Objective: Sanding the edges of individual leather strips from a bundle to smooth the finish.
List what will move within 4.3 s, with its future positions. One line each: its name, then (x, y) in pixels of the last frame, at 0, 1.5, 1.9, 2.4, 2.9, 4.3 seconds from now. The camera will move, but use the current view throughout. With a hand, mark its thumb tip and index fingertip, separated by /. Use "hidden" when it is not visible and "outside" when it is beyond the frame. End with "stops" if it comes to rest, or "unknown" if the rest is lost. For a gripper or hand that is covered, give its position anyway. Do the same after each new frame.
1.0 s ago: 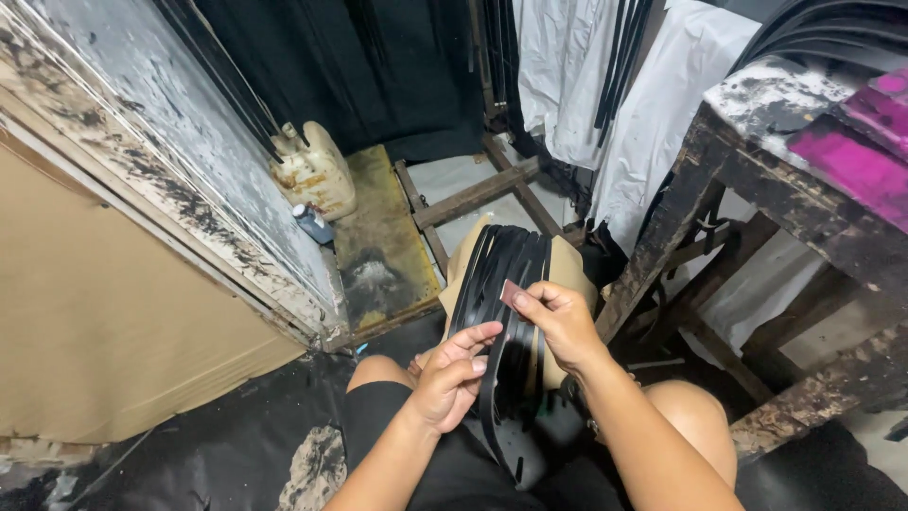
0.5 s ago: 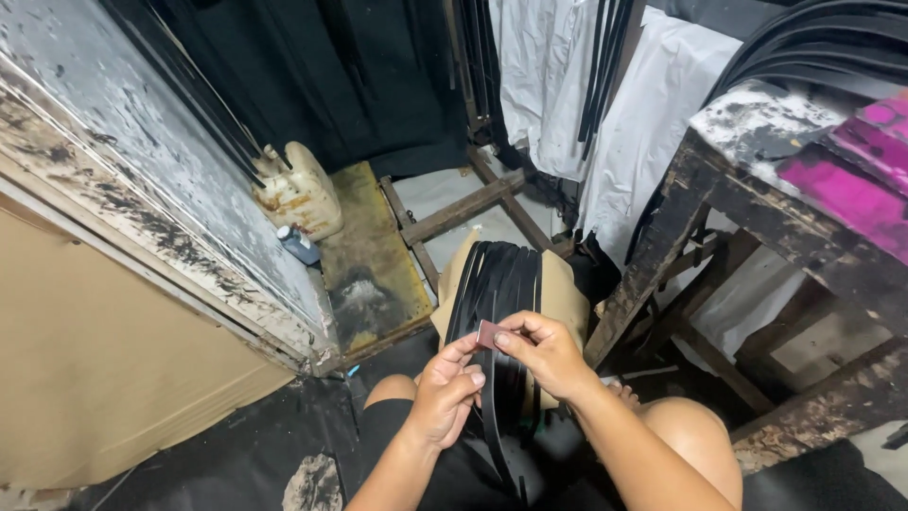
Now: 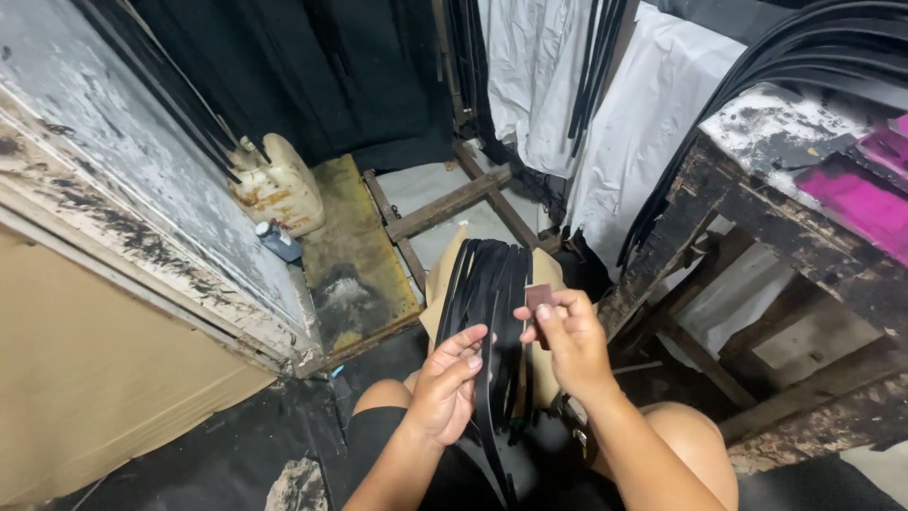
small reddish-brown sandpaper piece: (538, 298) (483, 335) (499, 311) (487, 328) (456, 371) (475, 353)
single black leather strip: (482, 392) (467, 394) (468, 385) (463, 389) (455, 397) (462, 392)
left hand: (478, 359)/(482, 331) (471, 373)/(496, 324) stops
right hand: (543, 310)/(544, 303) (510, 339)/(491, 324) (508, 333)/(504, 328) (497, 340)/(478, 331) (487, 371)/(462, 361) (484, 345)/(496, 372)

